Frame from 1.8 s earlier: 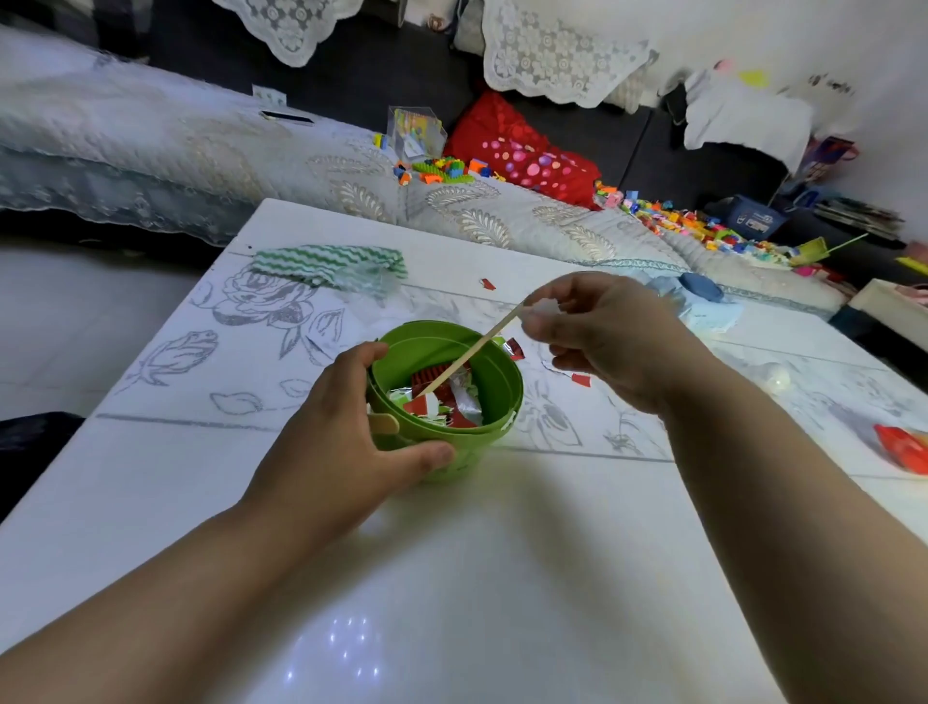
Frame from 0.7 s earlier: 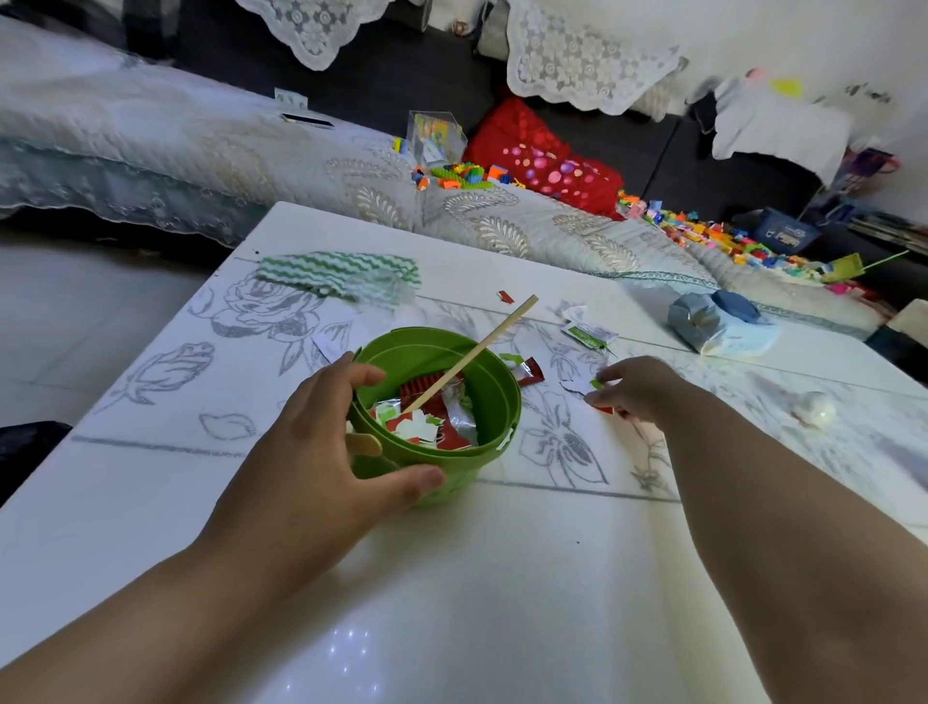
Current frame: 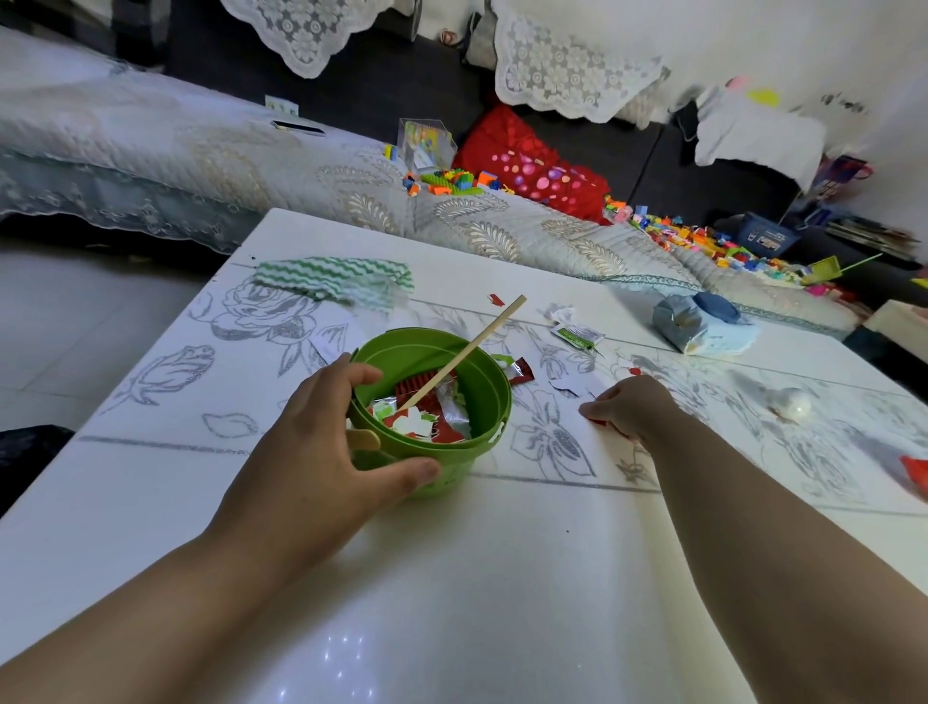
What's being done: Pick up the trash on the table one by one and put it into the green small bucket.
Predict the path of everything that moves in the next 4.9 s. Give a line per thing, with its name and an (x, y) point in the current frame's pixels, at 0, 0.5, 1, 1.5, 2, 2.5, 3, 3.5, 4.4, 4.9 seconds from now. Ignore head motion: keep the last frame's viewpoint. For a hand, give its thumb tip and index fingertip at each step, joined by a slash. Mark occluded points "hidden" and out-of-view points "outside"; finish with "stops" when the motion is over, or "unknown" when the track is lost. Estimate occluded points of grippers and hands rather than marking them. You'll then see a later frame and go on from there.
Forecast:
small green bucket: (429, 408) (429, 406) (422, 406) (411, 404) (405, 390) (406, 391) (405, 394) (407, 398) (412, 401) (413, 403)
small green and white scrap: (583, 388) (580, 389) (578, 361) hidden hidden hidden hidden hidden hidden hidden
torn dark red wrapper: (519, 372) (519, 372) (519, 372) (519, 372) (497, 357) (502, 378) (522, 317) (403, 410) stops
left hand: (440, 467)/(390, 372) (441, 468)/(391, 369) (433, 462)/(383, 366) (420, 459)/(368, 359) (417, 446)/(364, 352) (414, 448)/(366, 356) (418, 454)/(363, 361) (417, 455)/(366, 359) (421, 454)/(372, 360) (421, 454)/(373, 361)
right hand: (578, 405)/(599, 415) (578, 390)/(595, 395) (558, 371)/(563, 367) (480, 314)/(479, 298) (494, 383)/(488, 347) (513, 382)/(508, 383) (527, 346)/(526, 331) (431, 365)/(431, 329) (540, 426)/(551, 412) (540, 424)/(549, 415)

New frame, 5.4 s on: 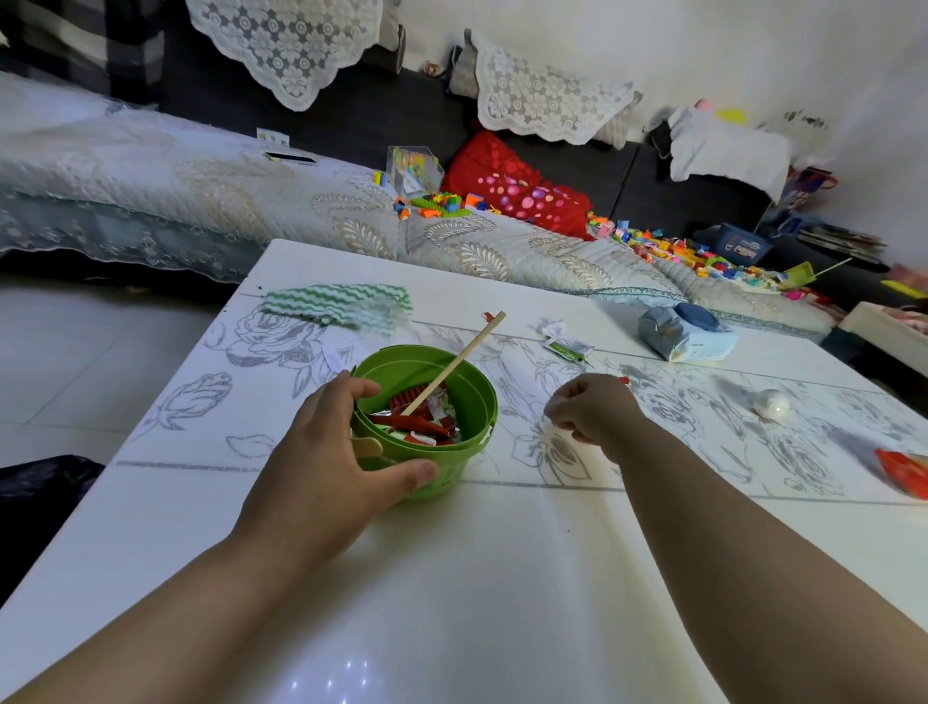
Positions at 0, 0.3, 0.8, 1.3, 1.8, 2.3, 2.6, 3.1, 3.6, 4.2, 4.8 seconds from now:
small green bucket: (423, 418) (424, 421) (420, 420) (334, 386) (288, 386) (294, 398) (309, 403) (300, 402) (304, 403) (282, 398) (211, 375)
torn dark red wrapper: (410, 424) (411, 427) (410, 426) (326, 391) (283, 391) (287, 403) (302, 408) hidden hidden hidden hidden
translucent white wrapper: hidden hidden hidden (461, 367) (416, 376) (445, 332) (405, 287) (290, 382) (284, 396) (277, 385) (198, 371)
small white paper scrap: (548, 418) (493, 340) hidden hidden hidden hidden hidden hidden hidden hidden hidden
left hand: (434, 464)/(384, 380) (437, 468)/(386, 383) (433, 470)/(380, 406) (353, 430)/(289, 377) (307, 429)/(242, 377) (314, 442)/(245, 387) (329, 449)/(265, 390) (320, 454)/(261, 395) (322, 464)/(260, 400) (309, 444)/(239, 394) (245, 421)/(158, 372)
right hand: (556, 418)/(553, 414) (485, 356)/(486, 352) (446, 349)/(450, 361) (460, 388)/(475, 362) (419, 375)/(420, 384) (471, 341)/(476, 339) (438, 283)/(449, 279) (327, 372)/(316, 374) (291, 309)/(292, 276) (278, 372)/(289, 383) (309, 250)/(319, 271)

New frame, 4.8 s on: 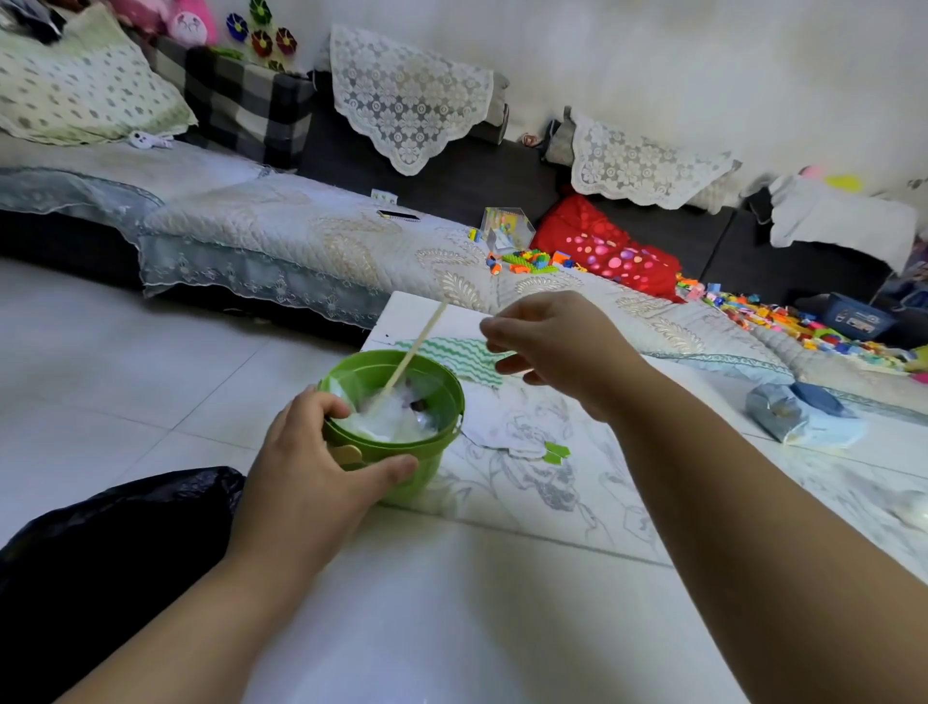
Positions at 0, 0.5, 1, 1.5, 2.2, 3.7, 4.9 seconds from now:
small green bucket: (392, 421) (357, 405) (418, 422) (444, 435) (450, 442) (523, 458) (626, 425)
translucent white wrapper: (384, 417) (354, 402) (413, 419) (438, 436) hidden hidden hidden
white paper strip: (505, 438) (475, 433) (500, 451) (566, 438) (445, 431) (528, 451) (640, 414)
left hand: (414, 464)/(353, 414) (383, 440)/(321, 399) (437, 465)/(383, 416) (460, 486)/(413, 429) (466, 491)/(418, 419) (544, 527)/(492, 454) (632, 475)/(613, 427)
right hand: (481, 323)/(483, 339) (490, 444)/(529, 431) (522, 462)/(522, 474) (563, 446)/(566, 435) (478, 395)/(466, 387) (582, 423)/(582, 434) (646, 496)/(658, 506)

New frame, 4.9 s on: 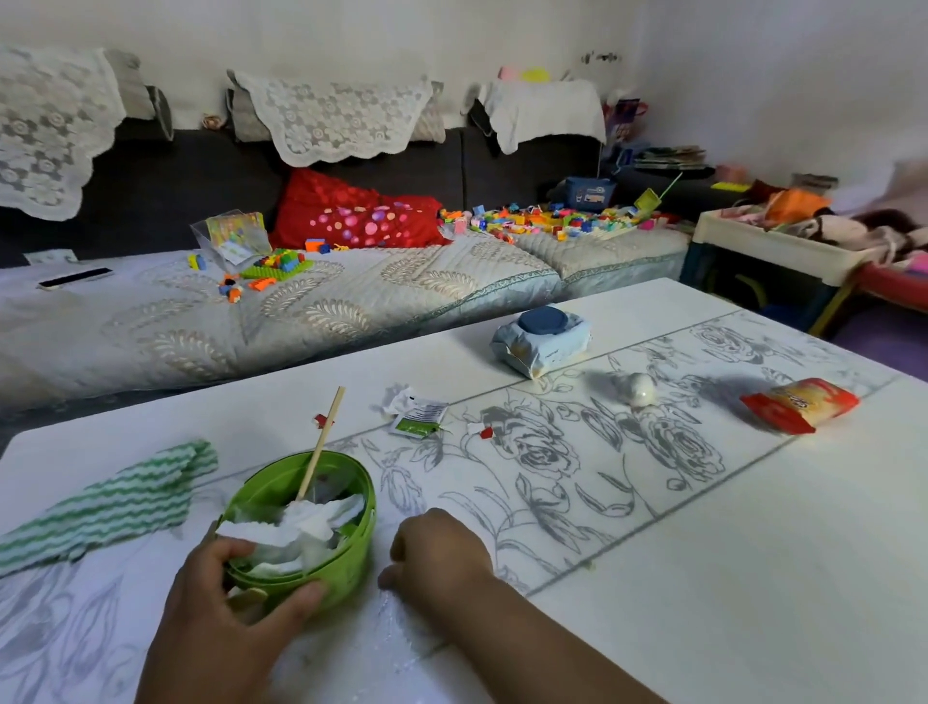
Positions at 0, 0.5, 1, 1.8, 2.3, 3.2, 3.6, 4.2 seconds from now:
small green bucket: (297, 533) (317, 507) (322, 487) (330, 483) (324, 483) (318, 472) (313, 477) (312, 477)
tiny red scrap: (486, 433) (486, 433) hidden hidden (366, 470) (356, 468) stops
white paper strip: (290, 527) (309, 501) (314, 482) (322, 475) (306, 477) (305, 467) (301, 471) (298, 471)
left hand: (327, 591)/(274, 554) (343, 567)/(289, 520) (334, 553)/(295, 496) (350, 527)/(300, 485) (343, 527)/(295, 492) (326, 515)/(251, 427) (319, 524)/(252, 431) (317, 523)/(255, 429)
right hand: (381, 572)/(402, 569) (443, 460)/(442, 462) (476, 432)/(485, 430) (476, 435)/(484, 438) (329, 430)/(332, 433) (442, 431)/(447, 430) (477, 449)/(483, 438) (453, 447)/(440, 423)

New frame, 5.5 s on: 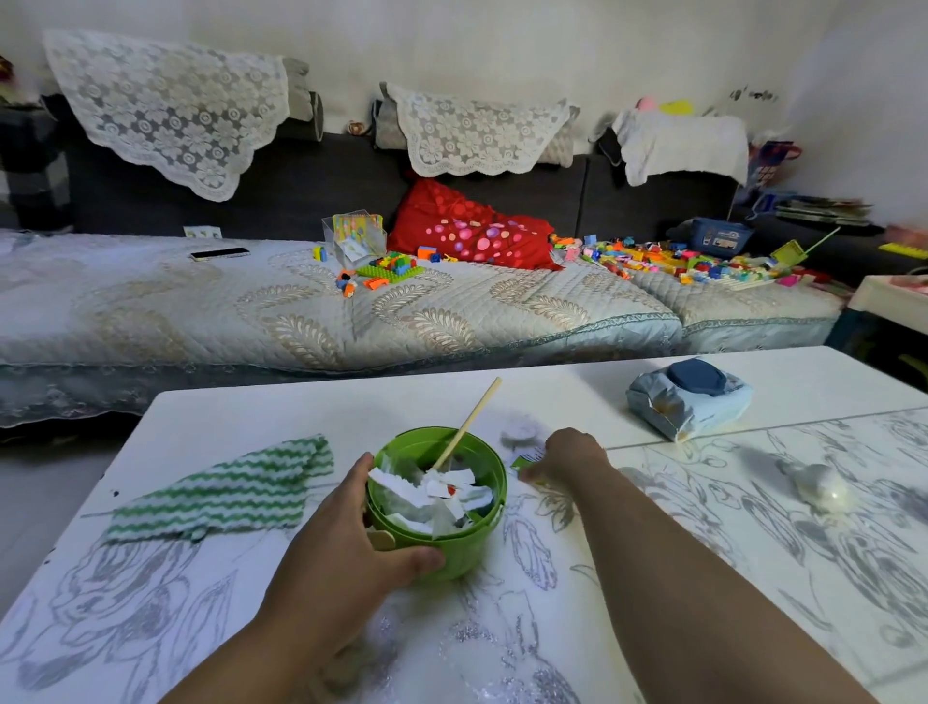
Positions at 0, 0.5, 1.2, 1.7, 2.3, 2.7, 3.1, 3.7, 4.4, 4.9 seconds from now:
small green bucket: (436, 501) (436, 501) (433, 494) (436, 536) (412, 617) (415, 615) (381, 579) (331, 511) (474, 677) outside
green and white sachet: (528, 460) (565, 492) (512, 467) (579, 487) (402, 581) (403, 578) (356, 549) (310, 490) (439, 638) outside
crumpled white paper ball: (519, 430) (519, 430) (505, 437) (496, 473) (480, 537) (463, 602) (413, 568) (363, 509) (513, 671) outside
red wrapper corner: (438, 440) (438, 440) (438, 440) (438, 440) (438, 440) (438, 440) (438, 440) (437, 437) (604, 514) hidden
tiny red scrap: (451, 491) (451, 490) (447, 485) (451, 524) hidden hidden hidden hidden hidden hidden
white paper strip: (420, 491) (419, 490) (415, 485) (416, 521) hidden hidden hidden hidden hidden hidden
left hand: (444, 552)/(376, 437) (448, 551)/(372, 434) (440, 548)/(374, 431) (451, 603)/(372, 462) (425, 701)/(363, 535) (428, 687)/(369, 532) (369, 640)/(329, 588) (318, 569)/(282, 527) outside/(402, 689) outside
right hand: (512, 475)/(550, 460) (553, 514)/(576, 485) (510, 446)/(515, 454) (586, 478)/(579, 476) (407, 572)/(414, 539) (405, 561)/(421, 482) (500, 459)/(503, 468) (431, 443)/(442, 449) (605, 517)/(587, 524) outside

